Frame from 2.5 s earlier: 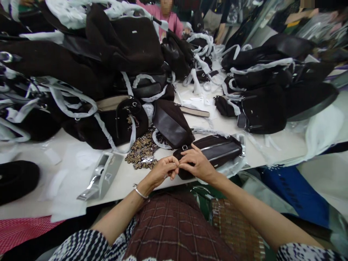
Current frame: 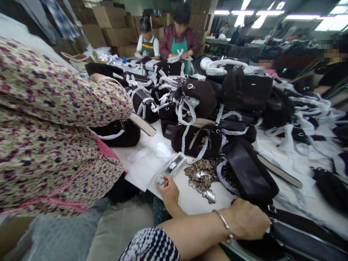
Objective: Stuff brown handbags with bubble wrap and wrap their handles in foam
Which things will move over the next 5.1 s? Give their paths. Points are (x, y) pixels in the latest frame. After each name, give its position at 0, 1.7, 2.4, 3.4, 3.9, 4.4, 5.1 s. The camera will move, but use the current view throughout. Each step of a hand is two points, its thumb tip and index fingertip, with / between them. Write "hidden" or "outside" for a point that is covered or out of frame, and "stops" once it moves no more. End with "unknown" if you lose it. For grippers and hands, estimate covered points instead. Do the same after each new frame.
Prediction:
brown handbag with foam-wrapped handles: (304, 238) (328, 258) outside (341, 259) (336, 258) (336, 258) outside
grey tape dispenser: (170, 170) (182, 165) stops
left hand: (262, 227)/(258, 228) (256, 220)/(254, 223) (266, 229)/(259, 233) (270, 234)/(259, 234) (264, 231)/(261, 236) (266, 232)/(259, 235) (267, 237)/(262, 236)

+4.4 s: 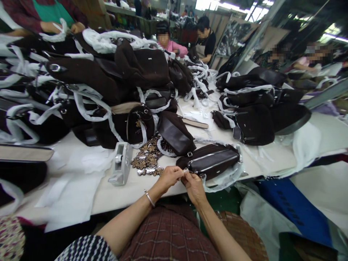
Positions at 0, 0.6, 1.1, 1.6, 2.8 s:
brown handbag with foam-wrapped handles: (211, 161) (215, 160) (213, 160) (212, 164) (264, 172)
left hand: (185, 172)/(182, 177) (187, 174)/(184, 176) (183, 165)/(178, 171) (200, 149)/(195, 154) (269, 141)/(259, 136)
right hand: (186, 171)/(184, 173) (189, 171)/(185, 169) (194, 182)/(188, 178) (220, 185)/(220, 186) (260, 138)/(251, 121)

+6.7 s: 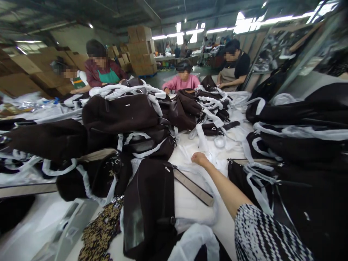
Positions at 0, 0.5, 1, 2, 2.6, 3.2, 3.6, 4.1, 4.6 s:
small white foam strip: (201, 141) (214, 156) hidden hidden hidden hidden hidden hidden hidden
right hand: (190, 158)/(193, 159) (218, 173)/(220, 166) unknown

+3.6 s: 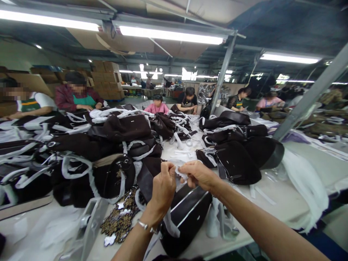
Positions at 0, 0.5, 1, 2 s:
brown handbag with foam-wrapped handles: (185, 215) (182, 211) (184, 211) (195, 201)
small white foam strip: (179, 173) (176, 166) (182, 164) (192, 175)
left hand: (172, 167)/(172, 168) (171, 171)/(173, 171) (181, 176)/(183, 180) (190, 182)/(192, 178)
right hand: (177, 170)/(180, 175) (178, 162)/(179, 165) (175, 151)/(175, 153) (178, 163)/(178, 164)

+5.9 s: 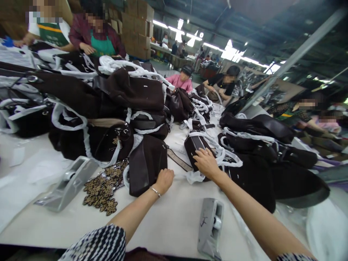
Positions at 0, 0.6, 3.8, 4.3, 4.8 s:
brown handbag with foam-wrapped handles: (199, 152) (205, 158) hidden hidden hidden
brown handbag with leather base: (148, 165) (142, 176) hidden hidden (112, 205)
bubble wrap sheet: hidden hidden (72, 235) outside outside
left hand: (172, 175)/(173, 178) (111, 157)/(101, 162) outside unknown
right hand: (198, 160)/(195, 157) (205, 162)/(203, 156) outside unknown

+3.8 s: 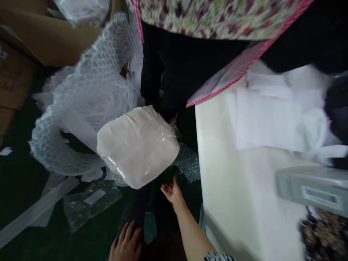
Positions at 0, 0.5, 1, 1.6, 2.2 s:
bubble wrap sheet: (188, 162) (187, 195) outside hidden hidden

